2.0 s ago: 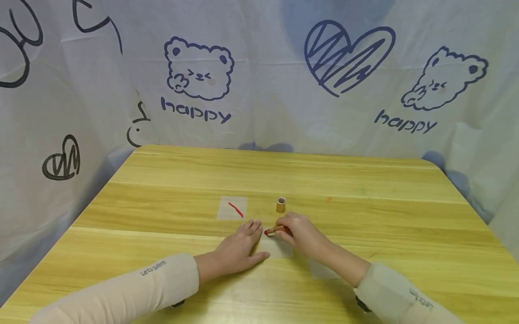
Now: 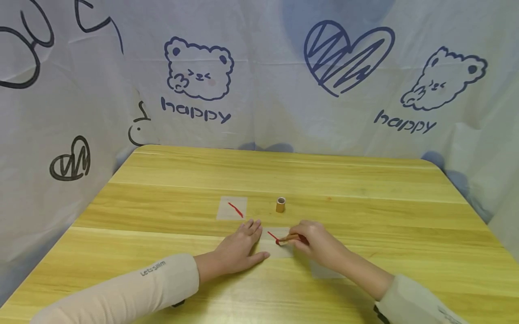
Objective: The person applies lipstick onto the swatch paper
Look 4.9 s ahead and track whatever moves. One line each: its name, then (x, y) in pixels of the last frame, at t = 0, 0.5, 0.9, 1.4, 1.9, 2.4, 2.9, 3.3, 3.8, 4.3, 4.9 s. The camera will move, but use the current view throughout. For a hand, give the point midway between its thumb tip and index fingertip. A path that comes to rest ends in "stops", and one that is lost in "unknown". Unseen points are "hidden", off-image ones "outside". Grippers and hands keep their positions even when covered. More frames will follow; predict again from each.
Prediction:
red lipstick in gold tube: (290, 238) (295, 242) (298, 244) (302, 247) (305, 250) (314, 236) (325, 239) (333, 239) (336, 243) stops
right hand: (286, 237) (289, 239) (292, 242) (296, 246) (298, 245) (306, 231) (315, 233) (321, 237) (325, 240) stops

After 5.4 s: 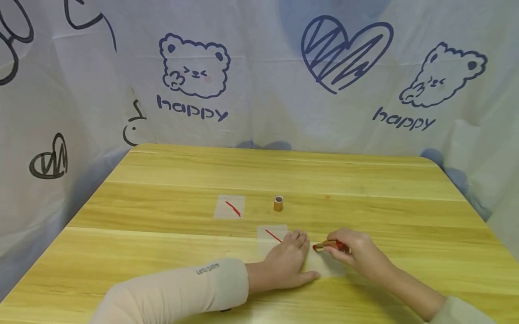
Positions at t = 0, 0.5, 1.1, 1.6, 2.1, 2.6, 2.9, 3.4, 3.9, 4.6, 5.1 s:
red lipstick in gold tube: (331, 245) (329, 244) (328, 246) (331, 249) (334, 250) (337, 253) (339, 255) (342, 257) (344, 259) (348, 261) (350, 234)
right hand: (319, 243) (318, 243) (317, 243) (319, 245) (321, 248) (323, 250) (326, 252) (329, 254) (333, 254) (337, 257) (337, 232)

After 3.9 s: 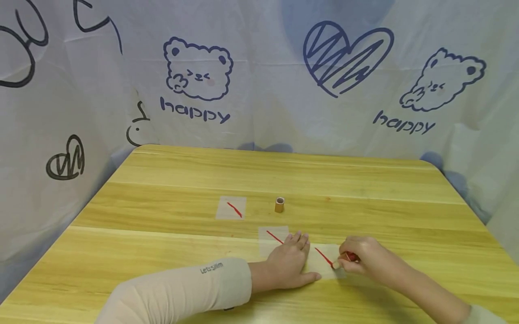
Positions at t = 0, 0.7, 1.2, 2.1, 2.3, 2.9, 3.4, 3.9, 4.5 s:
red lipstick in gold tube: (345, 260) (348, 262) (350, 236) (328, 218) (324, 215) (299, 211) (291, 217) (282, 220) (280, 222)
right hand: (333, 255) (338, 259) (338, 234) (328, 217) (322, 214) (299, 211) (291, 216) (279, 223) (275, 226)

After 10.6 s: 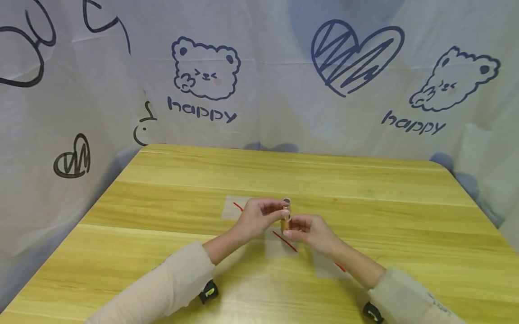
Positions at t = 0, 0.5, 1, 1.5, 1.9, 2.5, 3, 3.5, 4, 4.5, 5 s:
red lipstick in gold tube: (285, 222) (287, 222) (287, 222) (287, 221) (289, 222) (288, 222) (301, 207) (308, 204) stops
left hand: (286, 207) (286, 207) (286, 207) (286, 206) (289, 207) (288, 207) (286, 196) (285, 197) (287, 203) (286, 203) (283, 198)
right hand: (280, 227) (283, 226) (284, 225) (283, 226) (285, 225) (285, 226) (294, 216) (301, 212) stops

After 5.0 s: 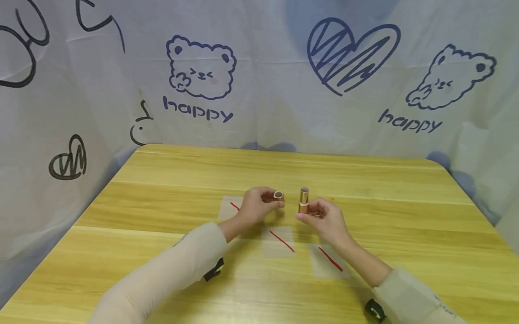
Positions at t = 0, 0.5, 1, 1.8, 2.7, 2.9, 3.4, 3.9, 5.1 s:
red lipstick in gold tube: (304, 203) (303, 204) (301, 204) (296, 212) (294, 219) (295, 219) (296, 222) (296, 221) (292, 214)
gold lipstick cap: (278, 198) (273, 199) (272, 205) (271, 213) (267, 221) (268, 222) (275, 224) (277, 224) (281, 204)
left hand: (280, 198) (276, 199) (274, 206) (271, 212) (272, 220) (272, 221) (277, 223) (281, 221) (278, 197)
right hand: (297, 211) (296, 211) (296, 212) (296, 216) (294, 218) (294, 219) (292, 222) (292, 222) (289, 213)

